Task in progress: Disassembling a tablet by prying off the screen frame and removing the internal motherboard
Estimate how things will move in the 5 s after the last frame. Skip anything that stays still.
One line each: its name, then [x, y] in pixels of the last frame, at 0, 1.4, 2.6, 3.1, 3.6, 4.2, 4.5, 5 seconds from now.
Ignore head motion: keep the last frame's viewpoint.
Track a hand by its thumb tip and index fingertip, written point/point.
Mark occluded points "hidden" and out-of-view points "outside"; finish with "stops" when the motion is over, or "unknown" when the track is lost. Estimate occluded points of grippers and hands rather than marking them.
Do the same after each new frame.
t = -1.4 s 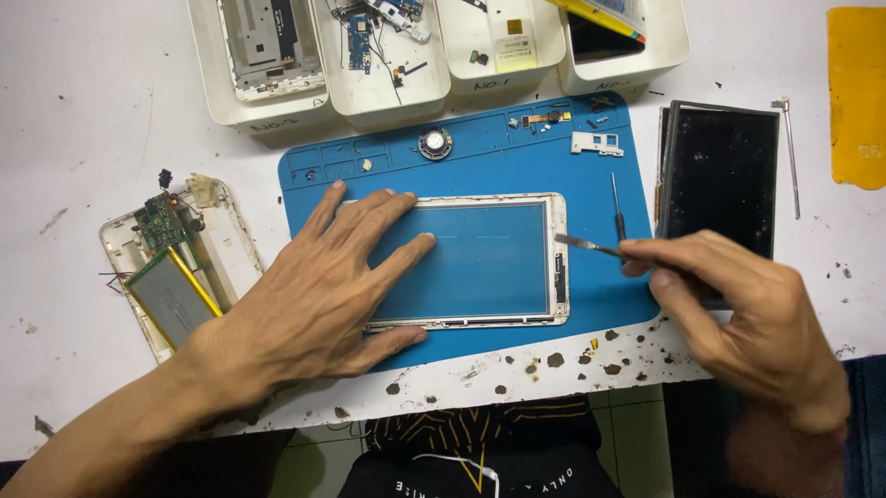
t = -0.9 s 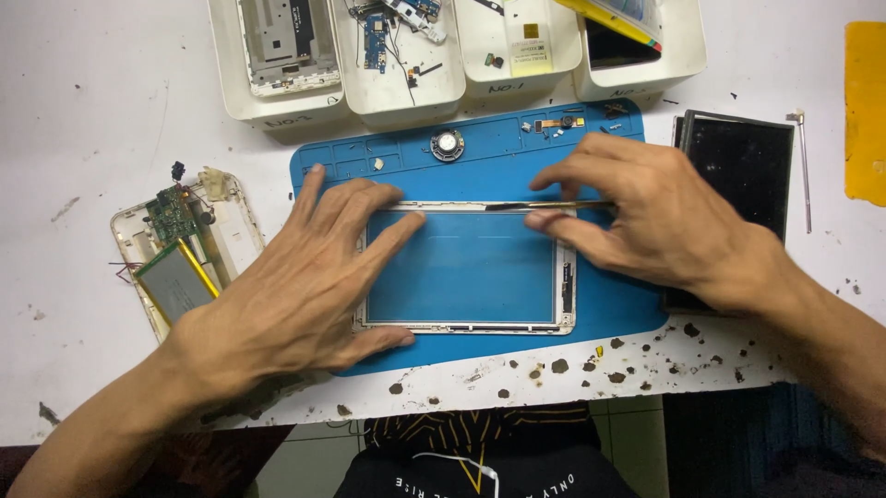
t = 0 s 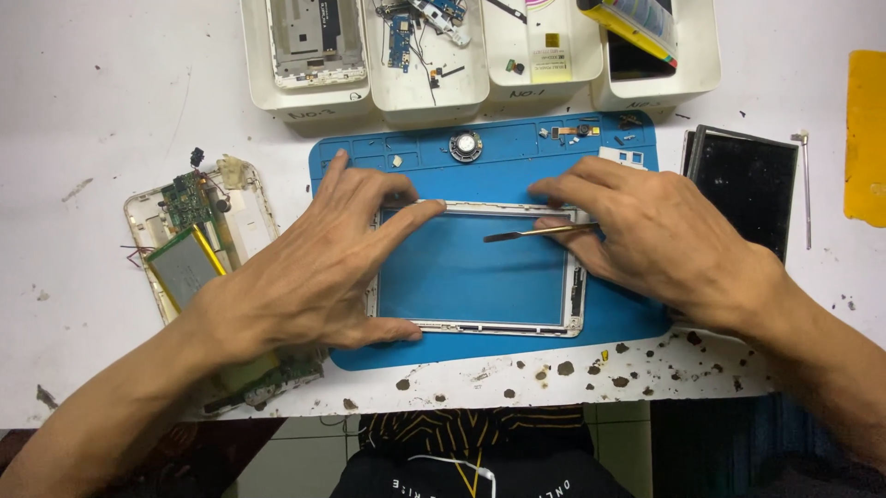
white tablet screen frame with clear glass: [473, 270] [481, 286] stops
left hand: [422, 340]/[442, 203] [433, 332]/[457, 234] stops
right hand: [545, 231]/[533, 187] [569, 258]/[530, 213] [561, 260]/[521, 215] [562, 256]/[517, 215] [562, 257]/[518, 214] [565, 261]/[521, 216] [565, 264]/[521, 215] [560, 259]/[520, 216]

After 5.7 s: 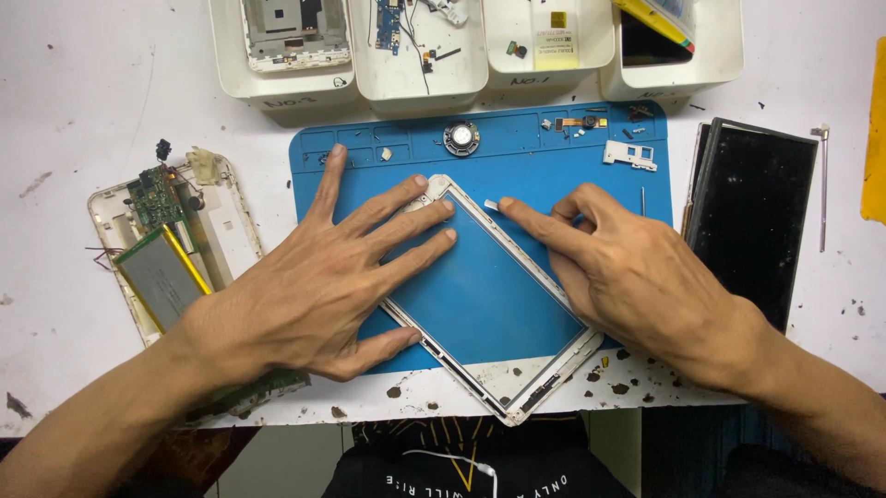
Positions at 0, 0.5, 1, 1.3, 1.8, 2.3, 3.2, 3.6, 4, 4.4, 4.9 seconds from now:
metal pry tool: [574, 241] [569, 242] [567, 243] [565, 245] [565, 243] [583, 234] [560, 249] stops
right hand: [548, 258]/[506, 199] [535, 264]/[497, 206] [531, 264]/[495, 208] [528, 256]/[490, 206] [520, 255]/[487, 205] [531, 248]/[491, 200] [525, 257]/[485, 207] [530, 252]/[487, 206] stops

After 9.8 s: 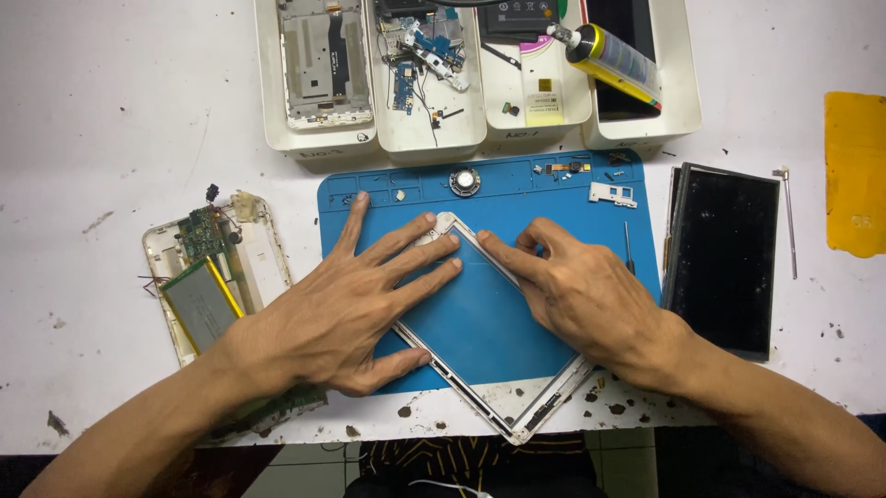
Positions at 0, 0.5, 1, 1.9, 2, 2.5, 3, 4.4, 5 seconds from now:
right hand: [517, 273]/[481, 233] [519, 276]/[485, 235] [515, 275]/[484, 234] [516, 277]/[480, 236] [515, 270]/[477, 230] [513, 268]/[474, 228] [508, 266]/[476, 227] [501, 246]/[474, 216] [501, 245]/[476, 212]

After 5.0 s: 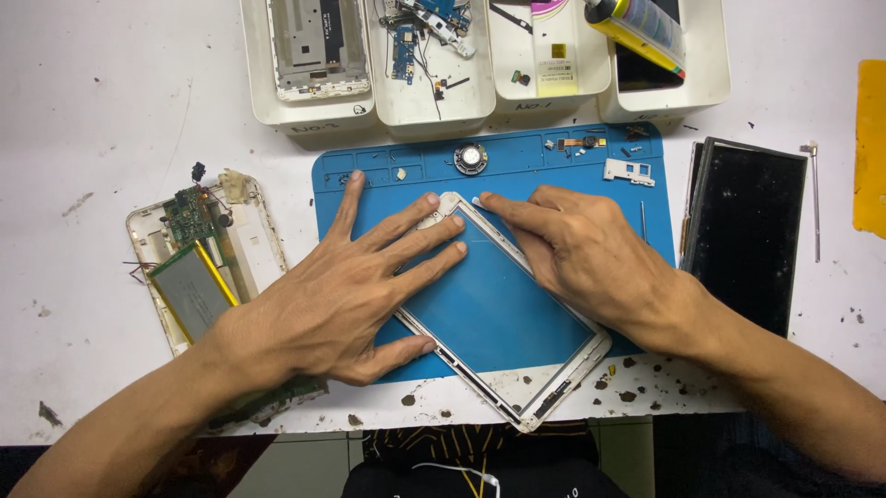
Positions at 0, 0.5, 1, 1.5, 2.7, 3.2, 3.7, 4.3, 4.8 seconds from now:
metal pry tool: [561, 228] [559, 230] hidden hidden hidden hidden hidden [597, 217] [637, 266]
right hand: [508, 228]/[482, 192] [505, 233]/[477, 198] [507, 232]/[479, 197] [508, 239]/[478, 201] [516, 245]/[478, 202] [520, 253]/[479, 208] [513, 242]/[475, 202] [541, 218]/[514, 196] [527, 314]/[517, 271]

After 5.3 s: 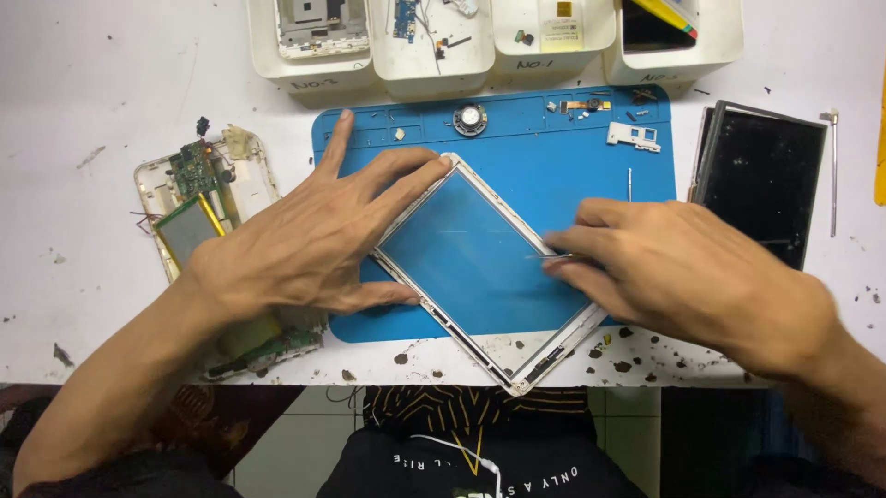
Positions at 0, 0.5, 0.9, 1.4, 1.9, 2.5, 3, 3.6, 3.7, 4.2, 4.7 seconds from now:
metal pry tool: [623, 249] [670, 236] [725, 244] [726, 256] stops
left hand: [428, 306]/[450, 158] [345, 226]/[345, 210] [389, 286]/[397, 285] [400, 296]/[425, 274] [383, 288]/[418, 263] [406, 284]/[421, 248] [353, 232]/[407, 212] [242, 335]/[147, 265] [214, 294]/[123, 244] [231, 218]/[149, 201] [236, 218]/[166, 204]
right hand: [552, 279]/[549, 250] [652, 237]/[640, 207] [710, 235]/[708, 205] [711, 247]/[713, 224] [610, 335]/[629, 294] [586, 318]/[600, 326] [557, 360]/[573, 359] [543, 393]/[541, 341] [543, 393]/[541, 332] [539, 399]/[547, 325] [559, 396]/[569, 327]

